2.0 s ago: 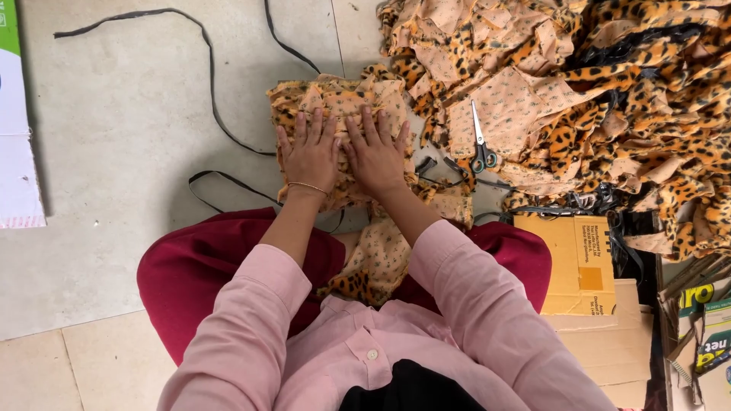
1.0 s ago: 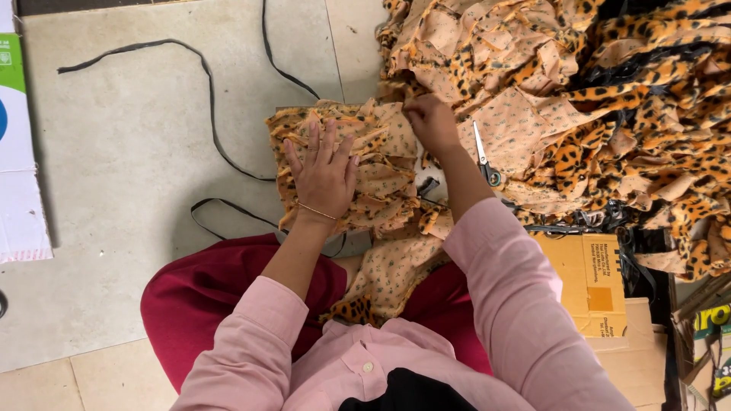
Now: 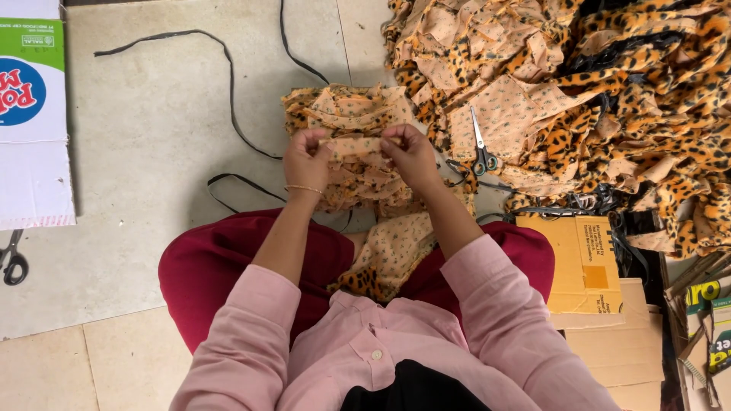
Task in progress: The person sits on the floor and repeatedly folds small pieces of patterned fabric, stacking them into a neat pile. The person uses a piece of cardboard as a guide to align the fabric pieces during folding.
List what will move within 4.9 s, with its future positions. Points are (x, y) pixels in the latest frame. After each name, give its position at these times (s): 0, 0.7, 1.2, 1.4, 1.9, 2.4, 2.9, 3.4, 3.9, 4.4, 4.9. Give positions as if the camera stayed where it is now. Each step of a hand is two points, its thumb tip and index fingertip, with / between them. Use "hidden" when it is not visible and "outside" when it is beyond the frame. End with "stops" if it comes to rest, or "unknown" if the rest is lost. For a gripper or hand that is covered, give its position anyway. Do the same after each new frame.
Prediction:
curved peach patterned fabric piece: hidden hidden hidden (447, 118) (483, 104) (393, 105) (361, 119) (354, 138) (357, 136) (359, 122) (359, 122)
left hand: (329, 145)/(324, 134) (347, 153)/(347, 128) (366, 134)/(363, 114) (372, 135)/(369, 113) (393, 130)/(390, 111) (342, 99)/(409, 120) (308, 111)/(363, 115) (328, 160)/(324, 140) (321, 168)/(305, 133) (350, 133)/(349, 108) (345, 144)/(342, 121)
right hand: (384, 143)/(385, 137) (354, 151)/(364, 121) (427, 122)/(420, 112) (434, 138)/(418, 109) (492, 101)/(498, 90) (419, 150)/(400, 145) (444, 117)/(402, 120) (389, 152)/(398, 137) (396, 153)/(401, 144) (355, 133)/(354, 106) (349, 142)/(350, 117)

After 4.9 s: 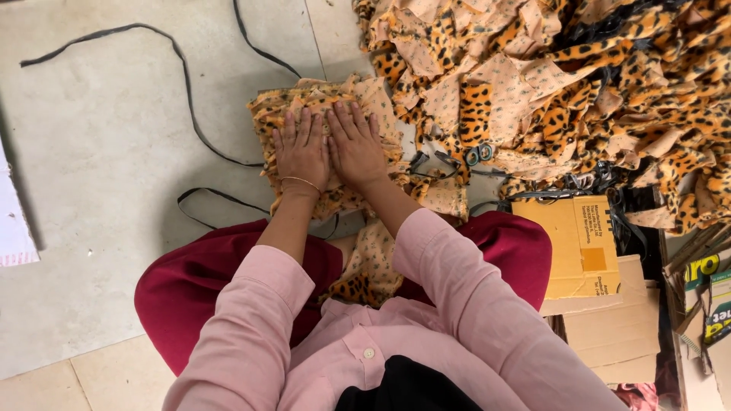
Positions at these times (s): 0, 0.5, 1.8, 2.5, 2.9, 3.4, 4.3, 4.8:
yellow printed cardboard sheet: (570, 245) (570, 245) (662, 193) (430, 107) (338, 133) (327, 139) (333, 136) (330, 145)
plain brown cardboard square: (583, 303) (583, 303) (583, 223) (570, 153) stops
left hand: (324, 140)/(318, 114) (358, 135)/(354, 104) (599, 191)/(541, 135) (379, 120)/(366, 88) (296, 152)/(273, 132) (291, 141)/(265, 111) (330, 154)/(326, 120) (335, 151)/(328, 121)
right hand: (328, 138)/(327, 110) (354, 130)/(358, 101) (727, 222)/outside (489, 132)/(501, 100) (402, 137)/(404, 106) (381, 131)/(377, 102) (350, 142)/(343, 116) (444, 137)/(440, 120)

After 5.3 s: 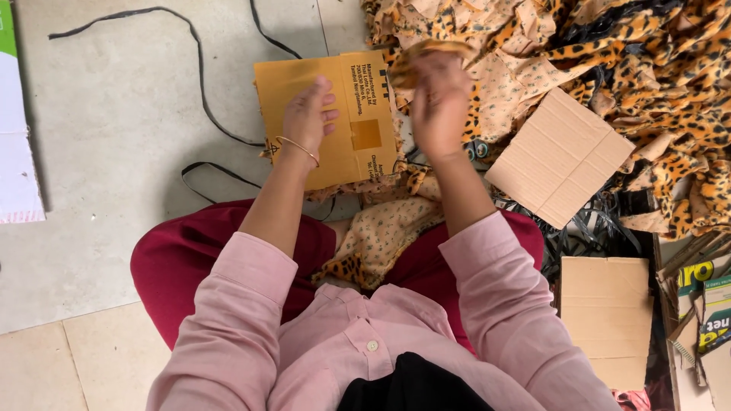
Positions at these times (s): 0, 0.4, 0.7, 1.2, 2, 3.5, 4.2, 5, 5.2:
square patterned fabric piece: (428, 59) (324, 110) (318, 104) (295, 94) (293, 90) (279, 79) stops
five-sided peach patterned fabric piece: (499, 97) (499, 97) (499, 97) (499, 97) (499, 97) (355, 109) (354, 104) stops
left hand: (323, 78)/(332, 87) (294, 96)/(299, 103) (292, 96)/(278, 71) (261, 93)/(241, 64) (263, 93)/(239, 76) (338, 112)/(326, 106) (315, 111)/(326, 95) (323, 100)/(299, 36) (317, 91)/(294, 50)
right hand: (429, 66)/(402, 72) (375, 110)/(369, 107) (347, 103)/(361, 109) (332, 98)/(338, 91) (333, 98)/(337, 88) (389, 101)/(390, 77) (393, 105)/(389, 91) (375, 84)/(358, 63) (396, 68)/(406, 43)

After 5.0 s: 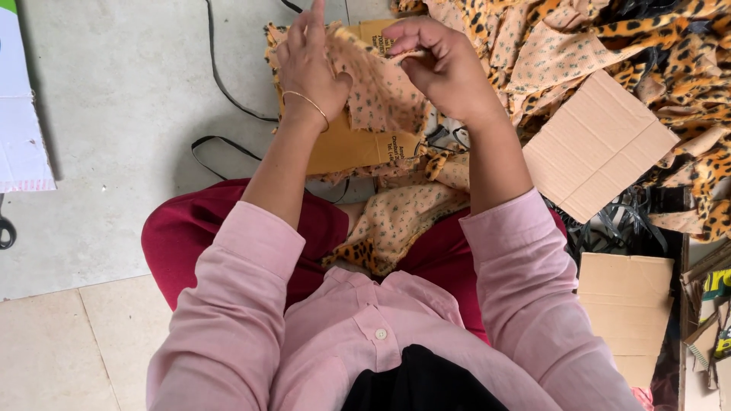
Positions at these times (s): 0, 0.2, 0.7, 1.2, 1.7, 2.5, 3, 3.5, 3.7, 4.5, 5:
five-sided peach patterned fabric piece: (379, 82) (377, 76) (379, 75) (370, 74) (365, 68) (366, 67) stops
triangular peach patterned fabric piece: (554, 57) (554, 57) (554, 57) (554, 57) (554, 57) (554, 57) (572, 55) (596, 65) (670, 89) (634, 108) (634, 108)
rectangular patterned fabric strip: hidden hidden hidden hidden hidden hidden hidden hidden hidden (534, 85) (529, 106)
left hand: (342, 75)/(320, 1) (337, 64)/(313, 16) (335, 53)/(325, 39) (316, 67)/(313, 67) (303, 66)/(305, 53) (312, 58)/(298, 45) (386, 65)/(380, 52) (482, 82)/(474, 69) (463, 75)/(459, 60) (521, 76)/(499, 69) (538, 91)/(533, 92)
right hand: (404, 61)/(386, 36) (426, 41)/(440, 12) (420, 85)/(423, 92) (415, 70)/(420, 64) (415, 66)/(417, 60) (405, 79)/(416, 74) (501, 66)/(521, 66) (574, 78)/(565, 75) (641, 108)/(695, 127) (532, 93)/(539, 93) (548, 129)/(552, 114)

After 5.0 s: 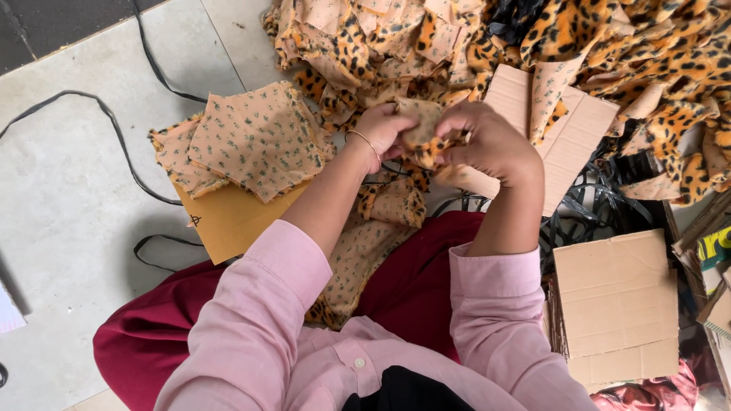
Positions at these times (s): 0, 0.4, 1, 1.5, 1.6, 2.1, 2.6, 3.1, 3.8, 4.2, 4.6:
rectangular patterned fabric strip: (425, 131) (436, 137) (292, 183) (271, 202) (267, 205) (276, 215) (278, 210) (274, 217) stops
small rounded patterned fabric scrap: hidden hidden hidden hidden hidden hidden hidden (322, 79) (241, 165) (220, 197) (212, 198)
left hand: (419, 120)/(419, 120) (420, 139)/(412, 147) (234, 221)/(223, 182) (199, 234)/(194, 200) (198, 237)/(191, 203) (206, 246)/(200, 213) (196, 208)/(181, 188) (318, 139)/(311, 112) (240, 189)/(240, 195) (205, 203)/(209, 200) (187, 205)/(198, 191)
right hand: (437, 159)/(436, 142) (483, 83)/(443, 86) (331, 174)/(335, 163) (312, 194)/(316, 186) (307, 198)/(310, 187) (322, 205)/(324, 195) (320, 178)/(331, 164) (337, 91)/(349, 78) (282, 132)/(271, 119) (252, 189)/(247, 171) (262, 181)/(258, 163)

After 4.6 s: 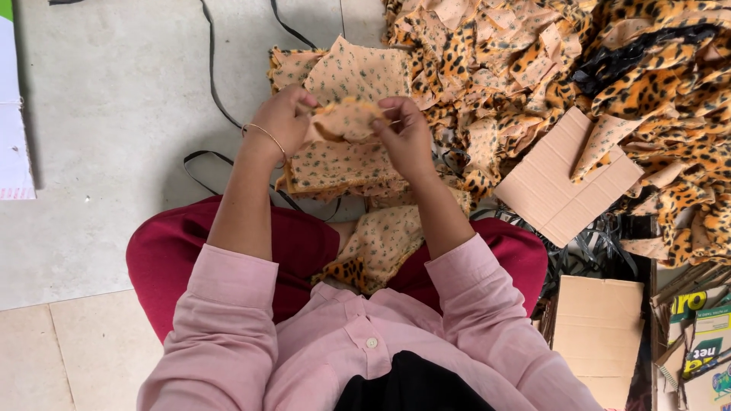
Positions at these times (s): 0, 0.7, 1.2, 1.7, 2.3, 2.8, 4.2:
small rounded patterned fabric scrap: (345, 120) (347, 65) (335, 84) stops
wide leopard-print fabric strip: hidden hidden (460, 58) (496, 75) (462, 90) (352, 130) (347, 127)
left hand: (311, 120)/(321, 111) (301, 67)/(312, 61) (397, 74)/(396, 57) (434, 108)/(434, 89) (440, 117)/(431, 87) (330, 141)/(315, 104) (290, 128)/(268, 83)
right hand: (375, 124)/(379, 106) (374, 73)/(378, 59) (446, 57)/(464, 57) (522, 92)/(530, 87) (503, 93)/(504, 65) (394, 114)/(394, 113) (408, 102)/(410, 91)

